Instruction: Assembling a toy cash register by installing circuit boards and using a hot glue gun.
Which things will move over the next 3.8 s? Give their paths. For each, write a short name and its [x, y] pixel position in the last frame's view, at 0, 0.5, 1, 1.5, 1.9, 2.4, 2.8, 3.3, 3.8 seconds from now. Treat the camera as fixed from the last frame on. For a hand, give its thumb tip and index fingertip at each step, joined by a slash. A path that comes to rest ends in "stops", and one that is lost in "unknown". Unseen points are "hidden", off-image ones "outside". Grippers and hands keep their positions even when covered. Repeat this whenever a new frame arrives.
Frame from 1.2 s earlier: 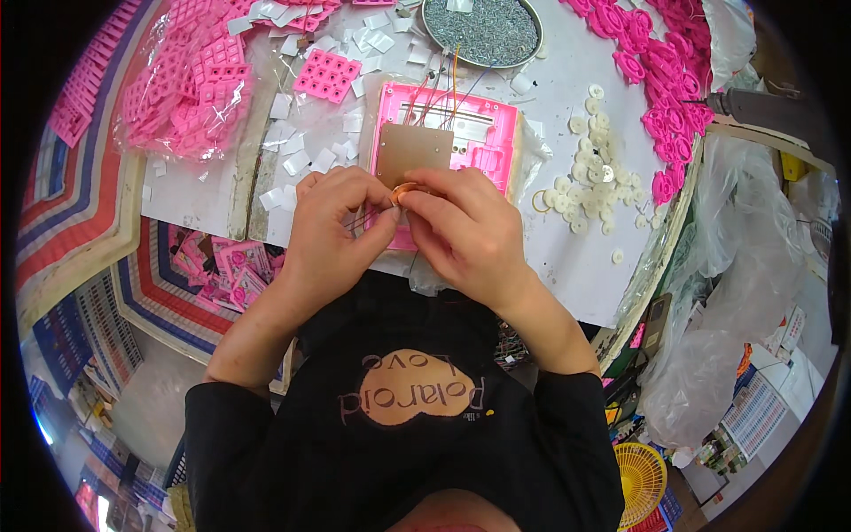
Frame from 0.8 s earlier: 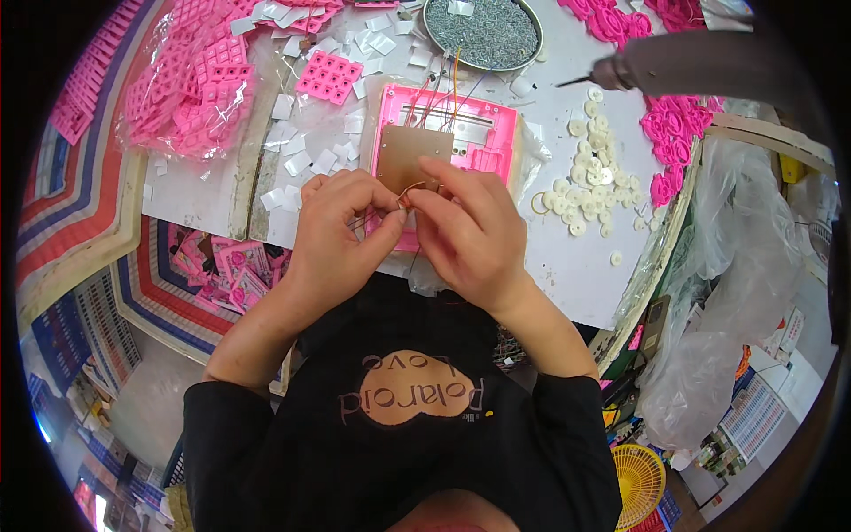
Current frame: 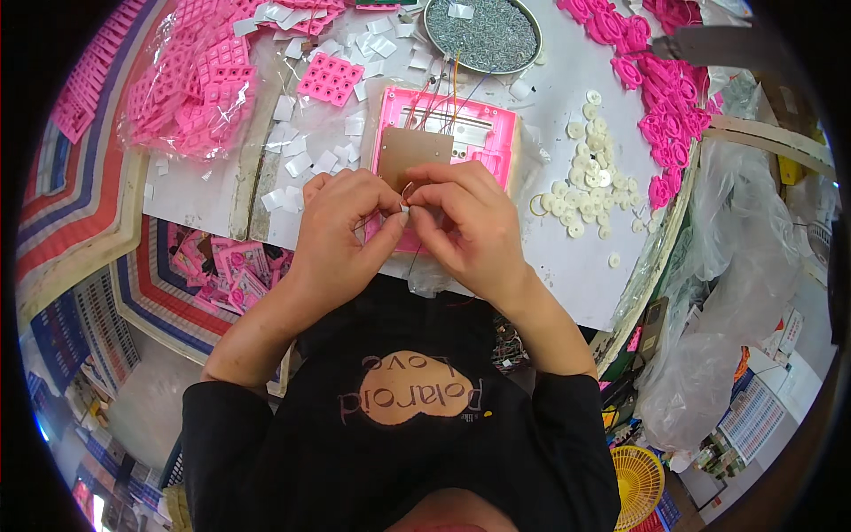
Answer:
left hand: [395, 218]/[389, 213] [394, 219]/[386, 212] [396, 222]/[390, 218] [387, 216]/[384, 208] [387, 224]/[385, 211] [392, 217]/[400, 204] [392, 210]/[398, 199] [394, 213]/[400, 199] [398, 198]/[398, 200]
right hand: [418, 212]/[421, 200] [421, 213]/[422, 201] [419, 217]/[422, 206] [423, 223]/[427, 211] [423, 227]/[427, 214] [419, 224]/[424, 202] [419, 221]/[422, 202] [425, 215]/[428, 196] [417, 230]/[415, 219]

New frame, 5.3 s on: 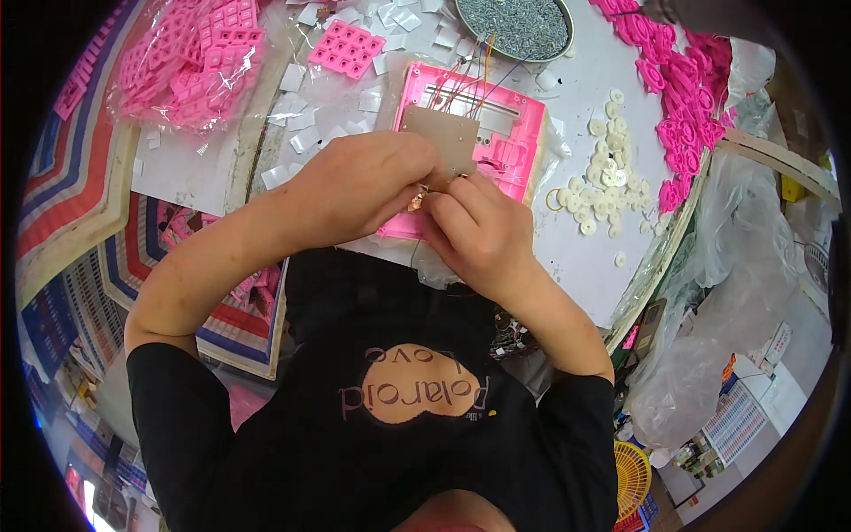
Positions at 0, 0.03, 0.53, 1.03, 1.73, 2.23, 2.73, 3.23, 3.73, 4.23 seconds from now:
tiny switch board with red wires: hidden hidden hidden [342, 209] [372, 174] [400, 144] [422, 123] [444, 173] [483, 220] [463, 241]
left hand: [412, 189]/[424, 170] [414, 190]/[426, 173] [413, 200]/[425, 187] [392, 128]/[385, 92] [373, 178]/[363, 190] [399, 203]/[413, 196] [408, 203]/[412, 170] [404, 221]/[423, 188] [382, 240]/[419, 198] [428, 269]/[457, 249]
right hand: [431, 218]/[434, 210] [430, 219]/[434, 211] [434, 236]/[427, 219] [422, 242]/[413, 208] [420, 243]/[410, 196] [439, 260]/[443, 230] [532, 225]/[552, 217] [463, 189]/[462, 165] [501, 249]/[494, 231] [480, 273]/[479, 264]

